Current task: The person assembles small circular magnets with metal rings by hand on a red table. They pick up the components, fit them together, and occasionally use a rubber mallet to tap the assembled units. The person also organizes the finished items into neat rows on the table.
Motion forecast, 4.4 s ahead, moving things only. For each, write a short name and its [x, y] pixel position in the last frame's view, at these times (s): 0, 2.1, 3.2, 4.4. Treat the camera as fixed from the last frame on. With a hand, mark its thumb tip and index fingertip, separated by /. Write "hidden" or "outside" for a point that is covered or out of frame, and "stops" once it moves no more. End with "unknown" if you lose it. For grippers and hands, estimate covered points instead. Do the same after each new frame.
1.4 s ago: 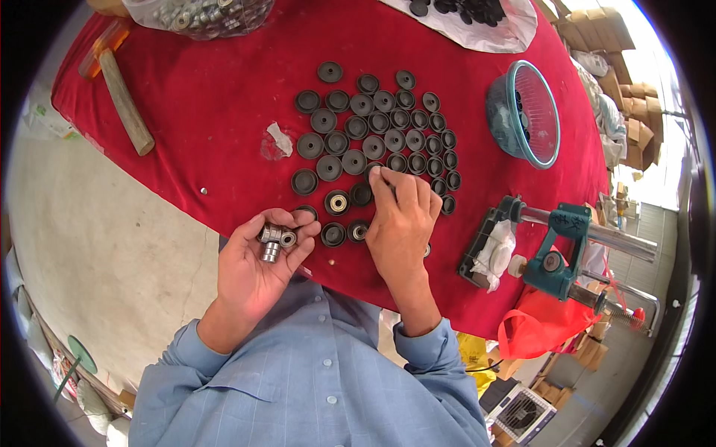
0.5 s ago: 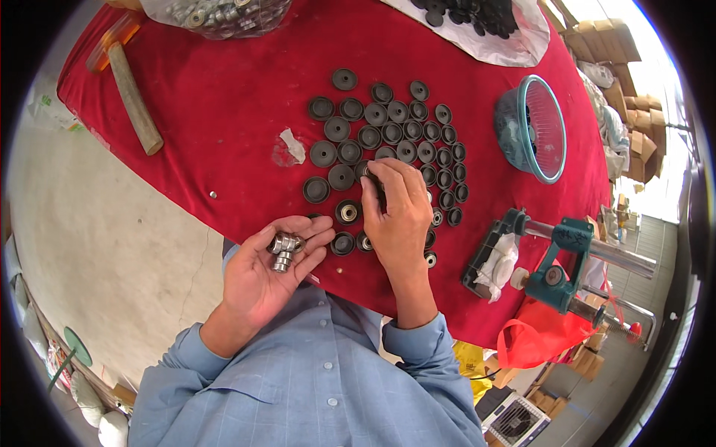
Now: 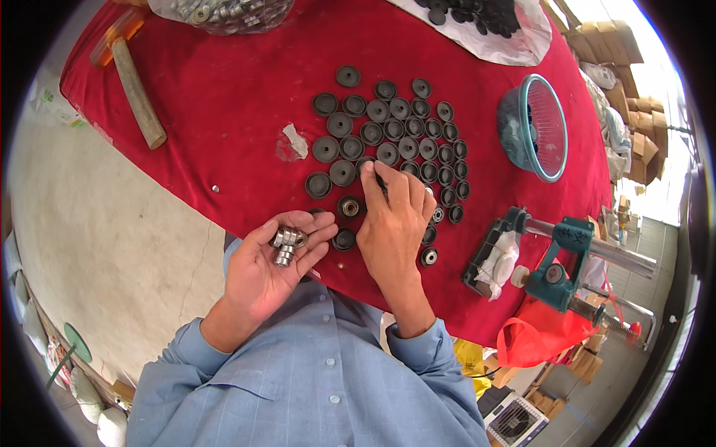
handful of steel bearings: [288, 245] [284, 262] [295, 249] [295, 254]
left hand: [269, 219]/[309, 215] [257, 215]/[307, 214] [267, 213]/[319, 220] [294, 243]/[314, 223]
right hand: [373, 201]/[371, 169] [295, 262]/[280, 248] [336, 179]/[323, 150] [397, 162]/[401, 147]

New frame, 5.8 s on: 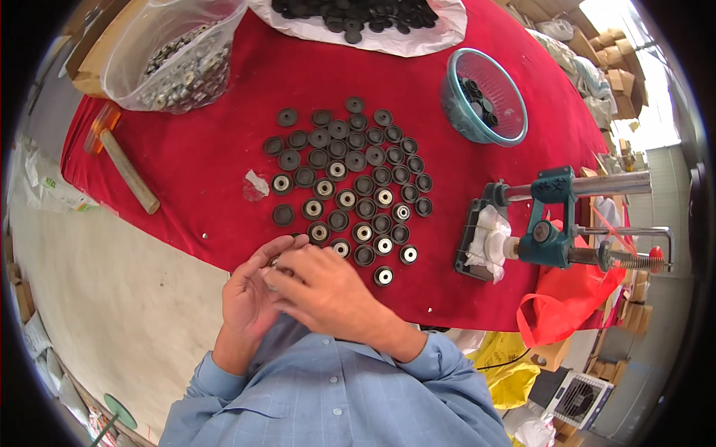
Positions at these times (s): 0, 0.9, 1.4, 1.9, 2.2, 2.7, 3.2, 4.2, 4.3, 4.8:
handful of steel bearings: [277, 269] [272, 263] [274, 260] [288, 260] [283, 259] [275, 257] [279, 259] hidden hidden [289, 240]
steel bearing: hidden hidden hidden hidden [333, 213] [375, 153] stops
steel bearing: hidden hidden hidden hidden hidden hidden hidden [312, 255] [323, 256] [402, 120]
left hand: [257, 258]/[287, 238] [260, 251]/[284, 255] [260, 247]/[287, 257] [284, 256]/[298, 273] [290, 258]/[305, 257] [269, 257]/[281, 240] [273, 258]/[283, 240] [303, 256]/[306, 235] [315, 256]/[315, 233] [296, 237]/[301, 223]
right hand: [283, 297]/[269, 274] [359, 167]/[365, 156] [366, 188]/[357, 161] [310, 260]/[300, 244] [343, 220]/[339, 211] [378, 166]/[376, 154] [386, 177]/[381, 157] [326, 262]/[321, 239] [332, 265]/[328, 246] [404, 128]/[406, 120]

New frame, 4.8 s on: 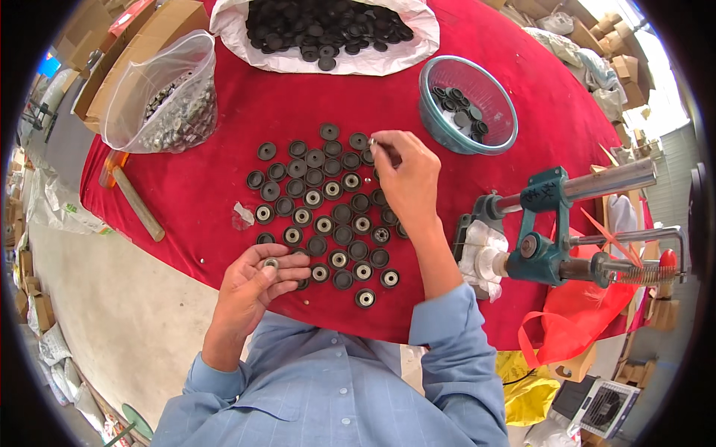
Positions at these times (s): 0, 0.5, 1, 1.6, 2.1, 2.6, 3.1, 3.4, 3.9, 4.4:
handful of steel bearings: [271, 265] [229, 249] [236, 229] [261, 191] [269, 191] stops
left hand: [273, 262]/[283, 249] [227, 246]/[242, 240] [234, 230]/[241, 224] [258, 199]/[263, 186] [253, 209]/[271, 189] [249, 220]/[272, 193] [246, 218]/[266, 190] [135, 98]/[148, 86] [187, 97]/[183, 77] [178, 77]/[170, 78]
right hand: [376, 149]/[376, 141] [367, 143]/[367, 137] [369, 154]/[363, 141] [363, 166]/[359, 144] [361, 165]/[358, 142] [363, 163]/[359, 143] [357, 166]/[354, 141] stops

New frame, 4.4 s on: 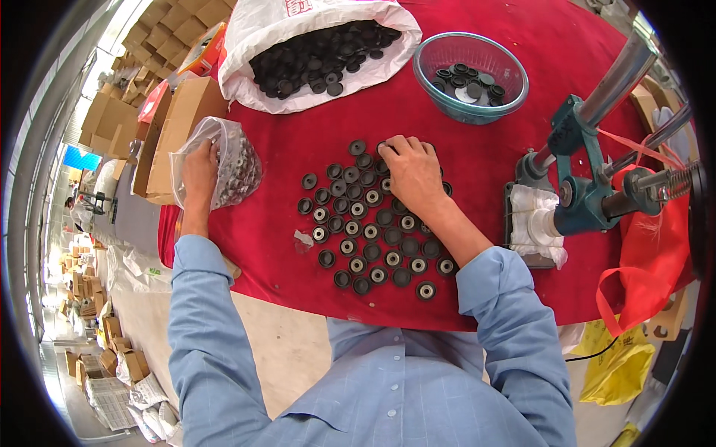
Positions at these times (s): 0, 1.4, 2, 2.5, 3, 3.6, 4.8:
steel bearing: hidden [363, 144] [365, 147] [348, 151] stops
handful of steel bearings: hidden [287, 228] [295, 228] [299, 226] [304, 232] stops
steel bearing: hidden hidden hidden hidden [317, 208] [352, 176] [353, 177]
left hand: [214, 144]/[209, 146] [271, 223]/[283, 208] [281, 226]/[294, 207] [286, 227]/[303, 205] [293, 229]/[312, 210] [289, 226]/[307, 210] [284, 227]/[307, 209]
right hand: [394, 170]/[384, 149] [366, 144]/[362, 139] [382, 158]/[366, 148] [333, 202]/[321, 187] [330, 217]/[325, 201] [362, 178]/[356, 170] [379, 200]/[358, 175]

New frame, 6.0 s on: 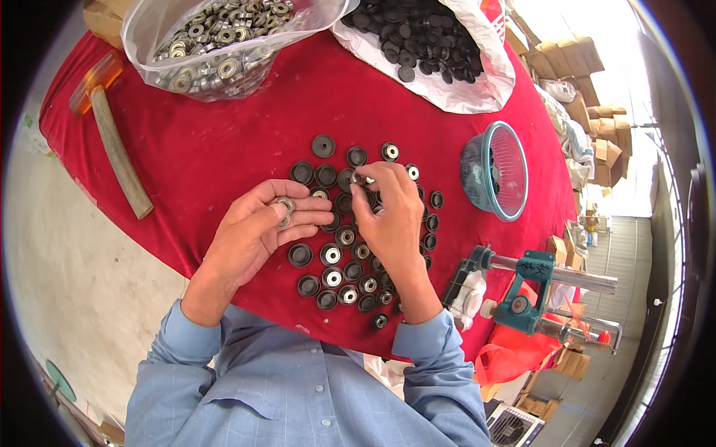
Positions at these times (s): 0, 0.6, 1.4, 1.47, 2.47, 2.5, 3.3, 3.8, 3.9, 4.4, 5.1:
handful of steel bearings: [282, 210] [278, 200] [275, 189] [277, 189] [275, 185] [274, 185] [280, 185] [278, 186] [278, 186] [282, 185] [335, 127]
steel bearing: hidden hidden [346, 155] [345, 150] [323, 151] stops
round black cap: hidden hidden hidden hidden hidden hidden hidden [393, 81] [408, 77] [378, 130] [378, 130]
left hand: [285, 205]/[306, 188] [275, 200]/[298, 176] [275, 191]/[292, 172] [274, 189]/[293, 173] [264, 177]/[282, 174] stops
right hand: [353, 192]/[359, 177] [357, 208]/[349, 180] [343, 166]/[346, 155] [348, 156]/[351, 148] [353, 151]/[351, 124] [372, 131]/[372, 109] [405, 99]/[413, 83] [379, 97]/[385, 77] [389, 93]/[395, 79] [404, 113]/[401, 95] [423, 115]/[408, 102]

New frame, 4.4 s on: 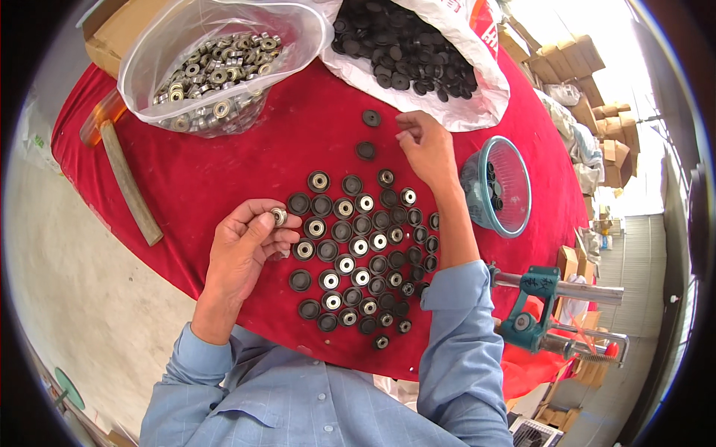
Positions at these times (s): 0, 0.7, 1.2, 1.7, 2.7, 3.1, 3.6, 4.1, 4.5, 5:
handful of steel bearings: [277, 216] [324, 159] [341, 163] [349, 171] stops
round black cap: [366, 150] [366, 150] [350, 170] [356, 177] [342, 172] stops
orange mallet with wooden handle: [122, 174] [122, 174] [122, 174] [122, 174] [110, 143] [112, 148] [142, 206] stops
black cap with open bearing: hidden [410, 289] [410, 289] [410, 289] [410, 289] [410, 289] [407, 287] [399, 326] [382, 333] [372, 362]
left hand: [265, 212]/[279, 207] [306, 152]/[311, 137] [320, 156]/[331, 148] [315, 172]/[330, 162] [151, 155]/[127, 128] [122, 136]/[104, 128] [209, 230]/[200, 207] [376, 318]/[383, 298] [364, 329]/[370, 314] [364, 367]/[361, 349]
right hand: [399, 136]/[396, 118] [412, 140]/[396, 128] [436, 293]/[431, 283] [408, 328]/[406, 320] [420, 349]/[420, 340] [414, 340]/[415, 331] [397, 288]/[408, 278] [385, 327]/[403, 317] [361, 335]/[381, 322] [349, 370]/[360, 342]

